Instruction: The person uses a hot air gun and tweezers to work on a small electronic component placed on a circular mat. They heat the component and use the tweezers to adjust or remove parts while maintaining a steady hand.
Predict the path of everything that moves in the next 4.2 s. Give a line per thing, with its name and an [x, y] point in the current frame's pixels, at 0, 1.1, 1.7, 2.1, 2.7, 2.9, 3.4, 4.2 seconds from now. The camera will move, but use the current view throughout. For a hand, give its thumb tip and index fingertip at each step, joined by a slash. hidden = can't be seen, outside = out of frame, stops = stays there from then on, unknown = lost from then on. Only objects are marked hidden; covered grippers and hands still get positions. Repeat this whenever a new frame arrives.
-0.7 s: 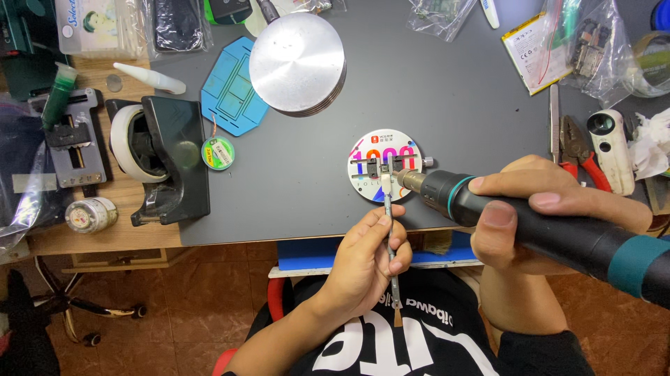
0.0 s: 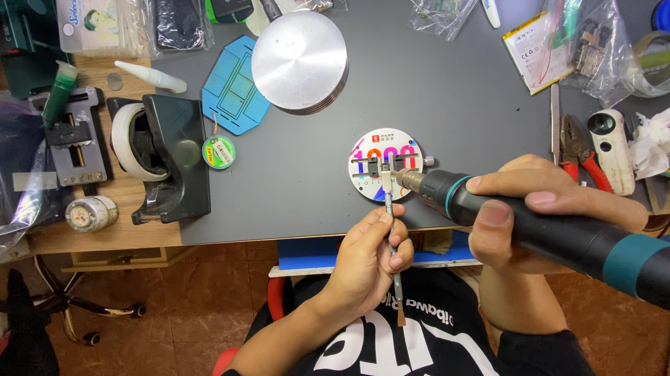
black and teal hot air gun: [537, 226] [530, 218] [527, 216] [526, 216] [525, 211] [526, 210] [527, 209] [525, 203]
left hand: [388, 215]/[402, 211] [390, 213]/[402, 211] [389, 215]/[405, 199] stops
right hand: [493, 194]/[553, 196] [487, 183]/[542, 187] [485, 183]/[543, 185] [485, 183]/[543, 183] [481, 178]/[540, 178] [483, 175]/[543, 177] [484, 172]/[545, 176] [482, 169]/[539, 171]

